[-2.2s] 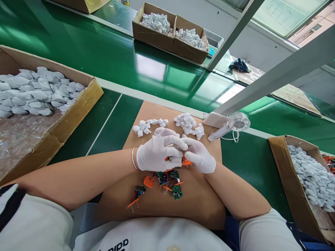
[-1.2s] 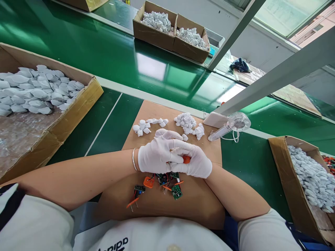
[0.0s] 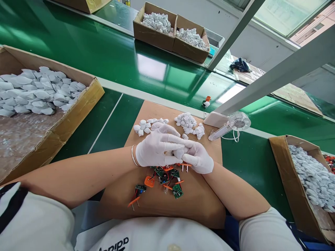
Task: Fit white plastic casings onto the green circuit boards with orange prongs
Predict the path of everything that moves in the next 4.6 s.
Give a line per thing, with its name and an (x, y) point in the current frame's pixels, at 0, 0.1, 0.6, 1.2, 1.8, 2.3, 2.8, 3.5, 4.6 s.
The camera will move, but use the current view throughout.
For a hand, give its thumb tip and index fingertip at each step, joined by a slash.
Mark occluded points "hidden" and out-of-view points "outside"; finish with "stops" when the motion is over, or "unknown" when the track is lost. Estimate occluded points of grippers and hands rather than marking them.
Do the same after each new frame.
orange-pronged circuit board with white casing: hidden hidden hidden hidden (177, 121) (170, 75) (98, 23) stops
left hand: (182, 155)/(184, 152) (181, 156)/(182, 155) (184, 157)/(187, 150) (182, 153)/(183, 148) (171, 125)/(169, 117) (163, 87)/(160, 90) (159, 122)/(163, 116) (183, 122)/(185, 113) (180, 138)/(178, 129)
right hand: (184, 158)/(171, 145) (186, 161)/(174, 150) (181, 157)/(172, 142) (186, 153)/(179, 148) (184, 139)/(179, 135) (179, 142)/(177, 141) (184, 140)/(181, 139) (180, 150)/(179, 150) (181, 143)/(181, 128)

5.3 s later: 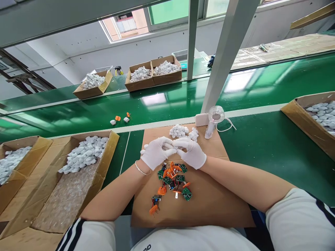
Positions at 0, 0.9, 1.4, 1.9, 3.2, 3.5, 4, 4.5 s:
green circuit board with orange prongs: (164, 166) (169, 153) (170, 153) (174, 152) (174, 151) (173, 153) (173, 158) (171, 159)
green circuit board with orange prongs: hidden hidden hidden hidden (175, 158) (174, 153) (173, 145) (173, 144)
left hand: (175, 150)/(173, 145) (168, 149)/(174, 149) (166, 156)/(166, 149) (167, 159)/(169, 156) (170, 161)/(171, 157) (169, 157)/(169, 151) (172, 158)/(173, 153) (169, 161)/(166, 158)
right hand: (177, 148)/(172, 148) (175, 142)/(175, 139) (172, 156)/(172, 145) (174, 153)/(174, 146) (174, 153)/(175, 146) (175, 152)/(176, 145) (172, 156)/(173, 151) (171, 165)/(169, 155)

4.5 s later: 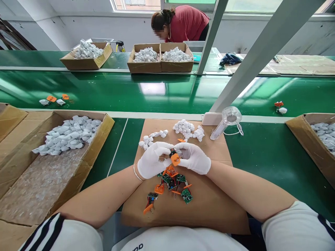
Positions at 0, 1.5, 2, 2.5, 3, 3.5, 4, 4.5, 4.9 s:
green circuit board with orange prongs: (174, 156) (170, 153) (171, 154) (170, 153) (171, 154) (171, 154) (171, 155) (173, 164) (173, 167)
white plastic casing: hidden (180, 150) (180, 153) (176, 151) (178, 151) (176, 151) (175, 152) (177, 162) (177, 166)
left hand: (172, 158)/(171, 155) (172, 158)/(172, 146) (169, 158)/(171, 149) (169, 157)/(170, 149) (170, 157)/(171, 149) (173, 158)/(173, 148) (174, 159)/(172, 149) (174, 164)/(176, 162) (176, 172)/(177, 164)
right hand: (177, 164)/(174, 152) (178, 159)/(177, 149) (180, 160)/(178, 148) (181, 154)/(180, 147) (180, 155)/(179, 148) (179, 155)/(180, 155) (179, 157)/(178, 158) (180, 167)/(175, 151) (179, 171)/(173, 155)

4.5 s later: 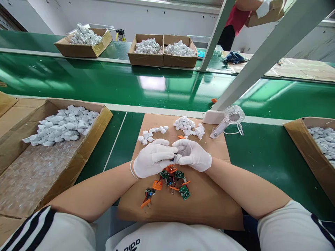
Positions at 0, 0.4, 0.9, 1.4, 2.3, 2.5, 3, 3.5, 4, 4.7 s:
green circuit board with orange prongs: (173, 160) (173, 163) (169, 163) (167, 164) (172, 163) (172, 162) (171, 162) (173, 162) (173, 163) (182, 160)
left hand: (173, 160)/(176, 158) (176, 168)/(177, 161) (181, 166)/(181, 156) (179, 163)/(181, 156) (179, 165)/(181, 157) (179, 165)/(181, 158) (178, 163)/(182, 156) (179, 164)/(181, 157) (178, 166)/(180, 160) (181, 164)/(182, 162)
right hand: (180, 164)/(176, 147) (179, 168)/(173, 151) (175, 165)/(173, 154) (177, 165)/(172, 154) (176, 168)/(173, 162) (177, 168)/(174, 161) (182, 163)/(176, 158) (176, 167)/(173, 161) (174, 170)/(178, 164) (171, 175)/(167, 164)

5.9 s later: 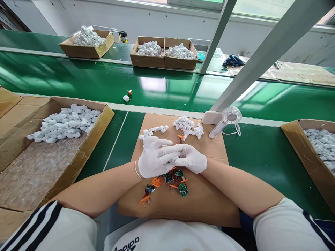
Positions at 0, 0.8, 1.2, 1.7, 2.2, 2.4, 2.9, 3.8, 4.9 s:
green circuit board with orange prongs: (171, 161) (168, 160) (167, 159) (169, 161) (168, 162) (169, 161) (171, 161) (181, 160) (175, 159)
left hand: (178, 157)/(180, 155) (179, 161)/(178, 154) (179, 164)/(181, 153) (178, 170)/(183, 152) (180, 171)/(185, 157) (180, 169)/(178, 157) (178, 161)/(177, 159) (176, 162)/(178, 162) (178, 167)/(183, 150)
right hand: (175, 164)/(165, 155) (170, 161)/(166, 159) (175, 161)/(170, 157) (177, 163)/(174, 153) (178, 161)/(171, 158) (175, 168)/(166, 159) (172, 170)/(169, 160) (168, 170)/(167, 165) (181, 164)/(182, 155)

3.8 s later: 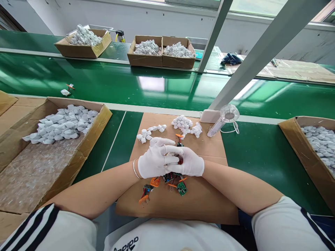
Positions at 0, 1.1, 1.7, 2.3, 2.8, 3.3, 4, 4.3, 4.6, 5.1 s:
green circuit board with orange prongs: (179, 160) (173, 158) (171, 156) (171, 158) (166, 156) (166, 160) (169, 161) (159, 117) (157, 96) (150, 96)
white plastic casing: hidden (171, 159) (169, 156) (170, 157) (169, 155) (170, 161) (170, 161) (153, 120) (152, 98) (147, 100)
left hand: (174, 161)/(176, 161) (176, 167)/(180, 150) (175, 163)/(179, 148) (174, 158)/(177, 153) (174, 158)/(176, 151) (175, 167)/(173, 162) (174, 161)/(178, 157) (157, 121)/(158, 116) (156, 100)/(153, 99) (166, 139)/(166, 132)
right hand: (166, 170)/(165, 165) (178, 163)/(180, 154) (177, 160)/(183, 153) (175, 159)/(185, 155) (174, 156)/(172, 150) (176, 167)/(171, 158) (172, 160)/(174, 153) (184, 139)/(182, 133) (181, 138)/(180, 135) (183, 138)/(181, 139)

